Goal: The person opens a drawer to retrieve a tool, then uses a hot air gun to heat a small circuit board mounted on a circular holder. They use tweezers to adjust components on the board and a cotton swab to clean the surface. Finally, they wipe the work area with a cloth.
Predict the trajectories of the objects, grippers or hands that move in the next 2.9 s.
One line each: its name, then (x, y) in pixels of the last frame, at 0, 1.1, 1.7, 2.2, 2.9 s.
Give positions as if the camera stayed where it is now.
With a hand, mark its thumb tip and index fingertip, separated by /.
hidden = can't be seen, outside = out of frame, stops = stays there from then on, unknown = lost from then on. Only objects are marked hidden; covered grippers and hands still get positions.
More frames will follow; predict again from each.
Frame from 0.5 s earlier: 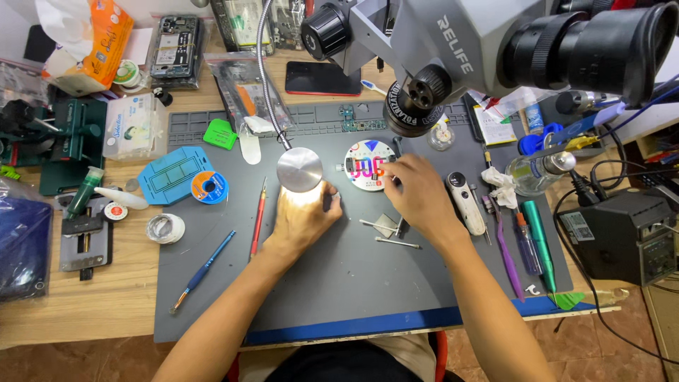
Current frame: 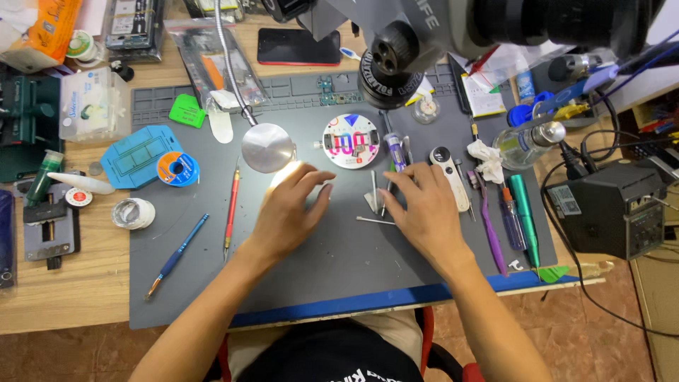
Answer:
blue-lined drawer: (393, 299) (406, 341) (409, 332) stops
paintbrush with orange-tipped handle: hidden (423, 349) (361, 364) (350, 340) (298, 106)
small metal shield plate: hidden (273, 153) (273, 153) (273, 153) (241, 166)
left hand: (330, 188)/(334, 178) outside (236, 222)/(222, 226) (224, 194)/(214, 184) (239, 182)/(229, 153)
right hand: (388, 192)/(388, 179) (434, 371)/(436, 343) outside/(385, 369) (330, 348)/(322, 314) (286, 117)/(289, 108)

